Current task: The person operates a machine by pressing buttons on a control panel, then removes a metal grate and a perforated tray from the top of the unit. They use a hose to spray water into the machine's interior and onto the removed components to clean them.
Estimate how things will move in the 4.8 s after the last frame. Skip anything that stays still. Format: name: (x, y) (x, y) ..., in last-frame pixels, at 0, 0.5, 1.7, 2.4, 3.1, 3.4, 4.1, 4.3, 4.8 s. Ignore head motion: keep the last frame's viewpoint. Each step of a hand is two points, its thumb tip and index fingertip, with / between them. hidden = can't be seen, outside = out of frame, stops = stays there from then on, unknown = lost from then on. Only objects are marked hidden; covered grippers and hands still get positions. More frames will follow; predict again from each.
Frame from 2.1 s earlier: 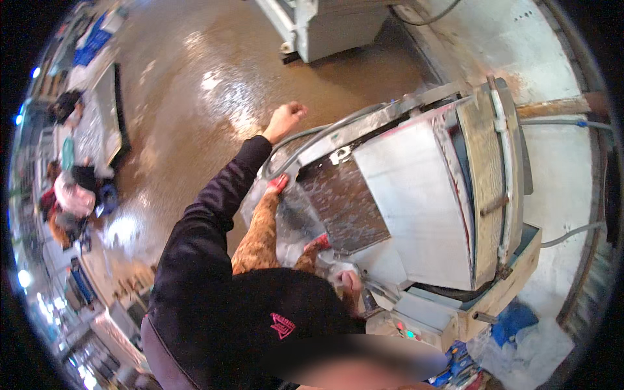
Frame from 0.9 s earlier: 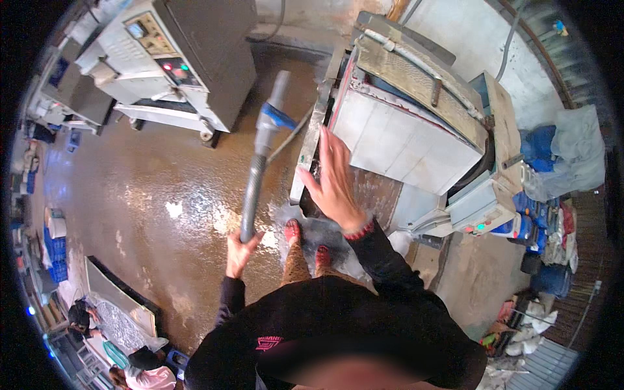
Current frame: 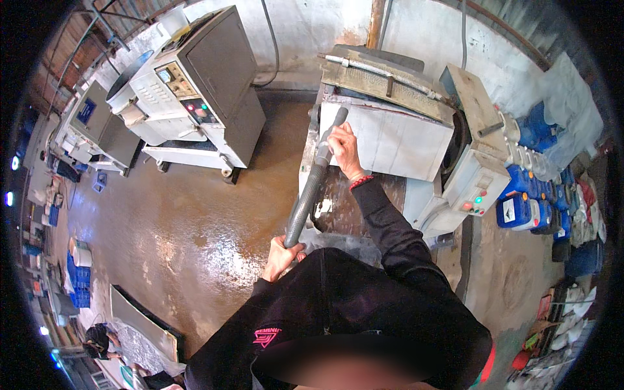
grey hose with blue valve nozzle: (316, 175) (300, 165) (304, 172) (291, 154) (293, 147) (300, 141) (307, 139) (304, 139) (300, 140)
left hand: (302, 245)/(296, 251) (283, 235)/(274, 241) (290, 240)/(283, 245) (271, 216)/(263, 222) (266, 207)/(258, 212) (273, 201)/(265, 208) (282, 198)/(273, 205) stops
right hand: (330, 139)/(334, 147) (320, 127)/(321, 127) (326, 130)/(334, 117) (324, 113)/(324, 112) (328, 112)/(328, 111) (333, 109)/(333, 109) (339, 106)/(339, 106) (335, 107)/(333, 105) (332, 103)/(331, 105)

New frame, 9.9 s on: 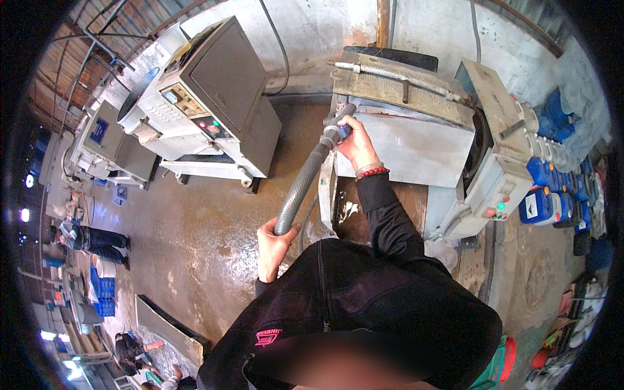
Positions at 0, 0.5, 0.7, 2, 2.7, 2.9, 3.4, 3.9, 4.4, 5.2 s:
grey hose with blue valve nozzle: (314, 163) (314, 163) (314, 164) (316, 164) (318, 163) (318, 163) (316, 164) (322, 164) (316, 164) (333, 169)
left hand: (298, 226)/(292, 230) (299, 226)/(292, 231) (299, 227)/(293, 231) (301, 227)/(295, 230) (301, 226)/(296, 230) (302, 226)/(296, 230) (301, 226)/(294, 232) (304, 227)/(298, 230) (302, 229)/(296, 231) (312, 228)/(305, 231)
right hand: (342, 119)/(340, 119) (342, 119)/(341, 118) (343, 121)/(336, 117) (342, 122)/(335, 118) (345, 121)/(338, 118) (347, 121)/(344, 119) (343, 122)/(337, 118) (349, 122)/(347, 119) (342, 123)/(337, 118) (365, 128)/(364, 125)

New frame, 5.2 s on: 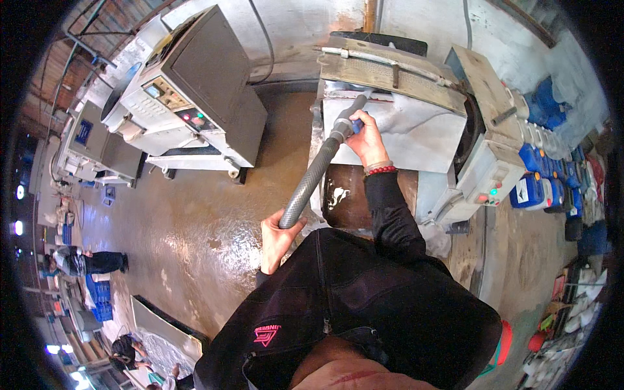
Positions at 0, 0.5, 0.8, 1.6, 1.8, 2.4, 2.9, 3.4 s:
grey hose with blue valve nozzle: (323, 158) (303, 159) (332, 159) (330, 159) (335, 159) (351, 157) (334, 156) (307, 152)
left hand: (303, 221)/(296, 223) (291, 224)/(286, 226) (308, 219)/(300, 223) (308, 220)/(301, 224) (307, 217)/(302, 219) (317, 214)/(312, 212) (308, 216)/(303, 216) (290, 214)/(284, 215)
right hand: (355, 115)/(353, 112) (331, 111)/(329, 111) (366, 118)/(364, 115) (365, 118)/(363, 114) (371, 117)/(370, 115) (390, 121)/(390, 118) (369, 115)/(366, 112) (341, 107)/(338, 107)

